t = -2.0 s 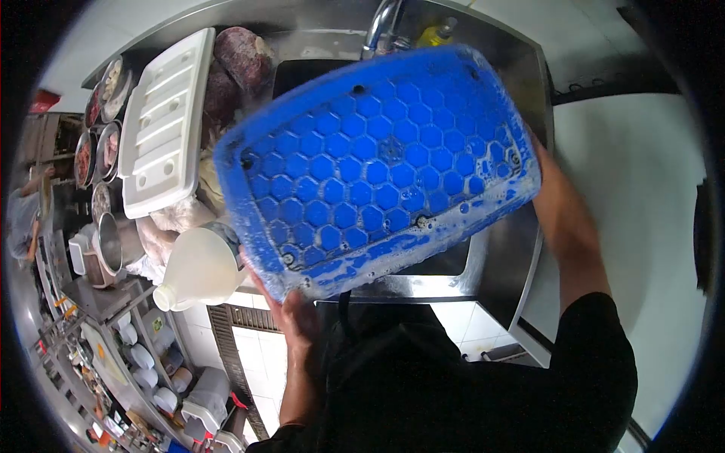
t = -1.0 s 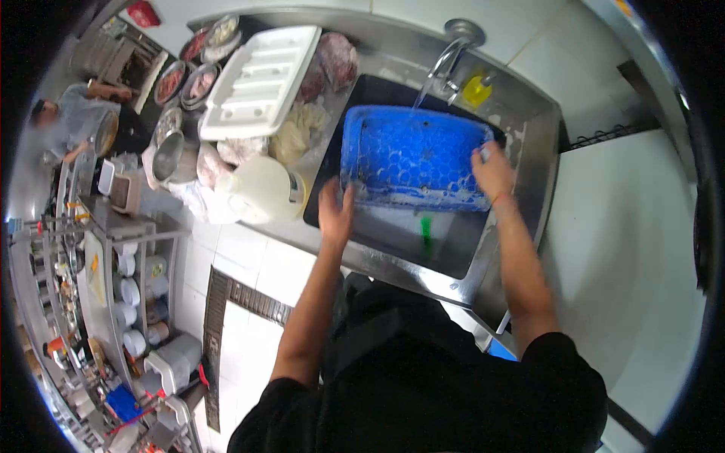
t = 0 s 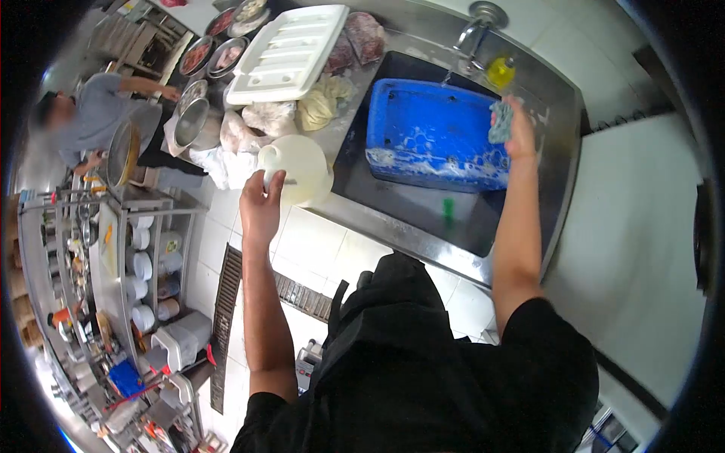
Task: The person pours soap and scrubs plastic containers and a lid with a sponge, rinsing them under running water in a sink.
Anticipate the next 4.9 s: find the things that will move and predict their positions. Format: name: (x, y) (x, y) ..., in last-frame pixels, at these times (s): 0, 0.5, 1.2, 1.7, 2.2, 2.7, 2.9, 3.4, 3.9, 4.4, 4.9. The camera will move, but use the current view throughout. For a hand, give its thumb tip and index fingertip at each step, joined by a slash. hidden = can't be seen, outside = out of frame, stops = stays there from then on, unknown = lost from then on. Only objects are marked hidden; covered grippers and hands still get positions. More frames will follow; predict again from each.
large translucent soap jug: (294, 170) (287, 306) (307, 375) (308, 374) (303, 373) (304, 369) (304, 369) (301, 369) hidden hidden hidden
grey-blue scouring sponge: (500, 122) (470, 329) (458, 384) (458, 397) (445, 397) (439, 412) (438, 418) (440, 408) stops
left hand: (282, 174)/(272, 185) (263, 330)/(263, 328) (307, 386)/(298, 382) (311, 388)/(302, 385) (305, 392)/(298, 386) (304, 383)/(298, 377) (303, 383)/(297, 379) (305, 388)/(305, 382) unknown
right hand: (509, 95)/(502, 101) (460, 328)/(467, 322) (459, 371)/(457, 373) (462, 385)/(461, 384) (444, 386)/(445, 388) (440, 400)/(440, 403) (438, 406)/(437, 410) (440, 396)/(439, 400) (438, 395)/(437, 401) (436, 393)/(436, 395) (437, 394)/(438, 395)

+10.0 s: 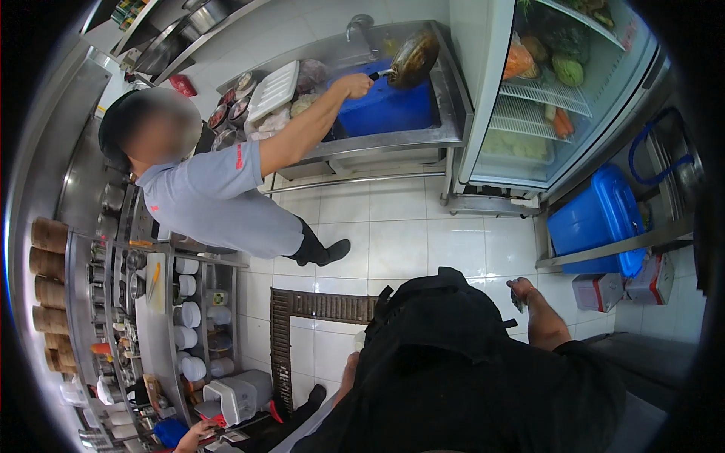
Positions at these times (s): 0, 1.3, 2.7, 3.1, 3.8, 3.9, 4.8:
large translucent soap jug: hidden (358, 340) (333, 263) (310, 172) (302, 103) (303, 100) (318, 77)
grey-blue scouring sponge: (517, 299) (520, 289) (477, 208) (488, 211) (492, 243) hidden hidden
right hand: (506, 282)/(509, 287) (508, 274)/(512, 278) (463, 196)/(469, 202) (475, 199)/(480, 206) (490, 226)/(488, 236) (484, 240)/(482, 249) (444, 254)/(450, 259)

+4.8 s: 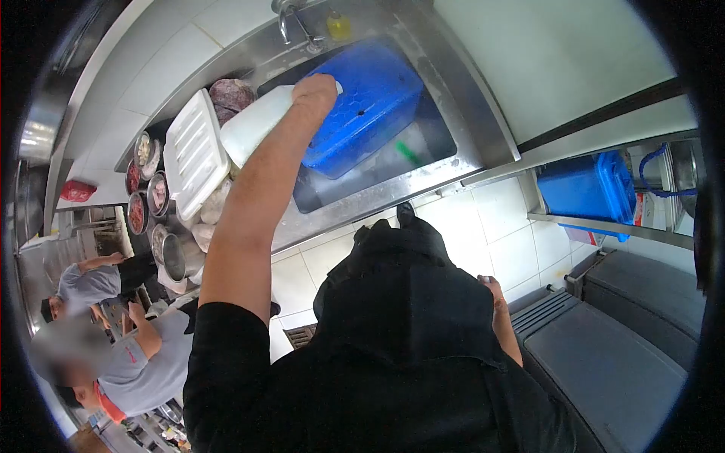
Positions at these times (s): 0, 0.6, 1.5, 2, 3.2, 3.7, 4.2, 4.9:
large translucent soap jug: (261, 123) (295, 134) (259, 107) (266, 160) (216, 154) (261, 182) (244, 145) (266, 171)
grey-blue scouring sponge: hidden (489, 281) (486, 286) (492, 265) (476, 230) (465, 213) (428, 195) (454, 190)
left hand: (333, 95)/(323, 90) (329, 92)/(312, 83) (339, 87)/(329, 77) (288, 110)/(270, 106) (276, 107)/(276, 109) (265, 137)/(248, 134) (312, 121)/(312, 123) (272, 112)/(256, 118)
right hand: (476, 279)/(479, 277) (487, 264)/(488, 266) (485, 264)/(487, 269) (488, 246)/(488, 251) (469, 229)/(475, 226) (455, 215)/(462, 206) (418, 201)/(424, 190) (444, 190)/(450, 182)

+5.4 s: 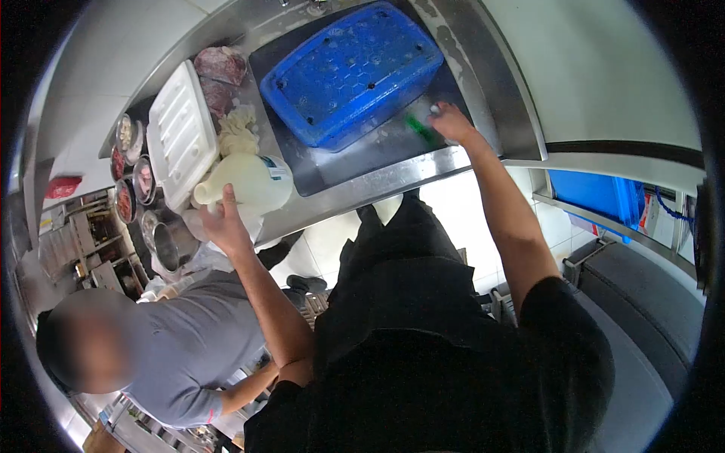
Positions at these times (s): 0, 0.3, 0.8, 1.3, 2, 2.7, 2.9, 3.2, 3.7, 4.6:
grey-blue scouring sponge: (435, 111) (433, 125) hidden hidden (417, 127) stops
green-bristled scrub brush: (418, 127) (418, 127) (406, 131) (414, 123) (436, 96) (414, 48) (411, 48) (404, 46) (362, 80) (396, 53)
left hand: (228, 185)/(212, 187) (239, 208)/(219, 216) (339, 208)/(326, 203) (301, 202)/(282, 203) (325, 166)/(314, 160) (324, 175)/(311, 168) (320, 162)/(303, 154) (353, 132)/(334, 107) stops
right hand: (431, 115)/(437, 105) (425, 124)/(427, 120) (408, 138)/(414, 134) (400, 155)/(408, 151) (439, 118)/(438, 109) (420, 68)/(426, 50) (423, 62)/(425, 42) (421, 59)/(420, 39) (392, 99)/(386, 75) (413, 68)/(414, 50)

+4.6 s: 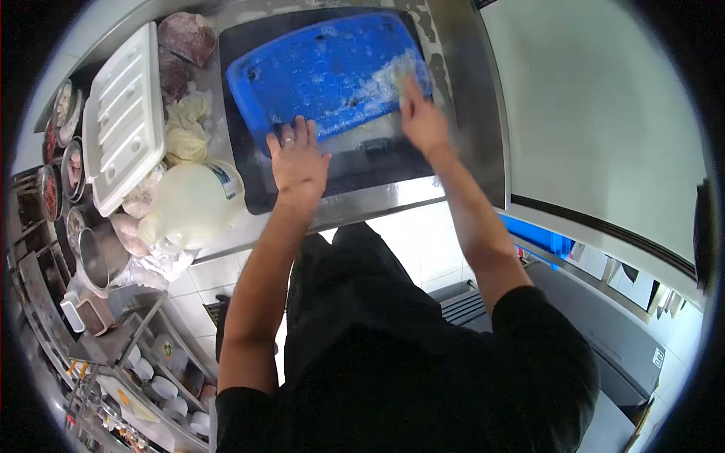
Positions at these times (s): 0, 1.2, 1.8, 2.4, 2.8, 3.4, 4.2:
blue plastic container: (328, 79) (321, 75) (323, 72) (326, 69) stops
green-bristled scrub brush: (404, 80) (381, 27) (385, 37) (393, 32) (395, 29) (324, 35) (318, 38)
left hand: (322, 151)/(306, 119) (319, 151)/(306, 116) (316, 139)/(305, 107) (316, 141)/(306, 108) (314, 133)/(303, 100) stops
right hand: (407, 97)/(412, 77) (380, 36)/(386, 15) (388, 49)/(389, 29) (398, 50)/(400, 28) (398, 37)/(397, 17) (332, 47)/(330, 26) (325, 47)/(319, 25)

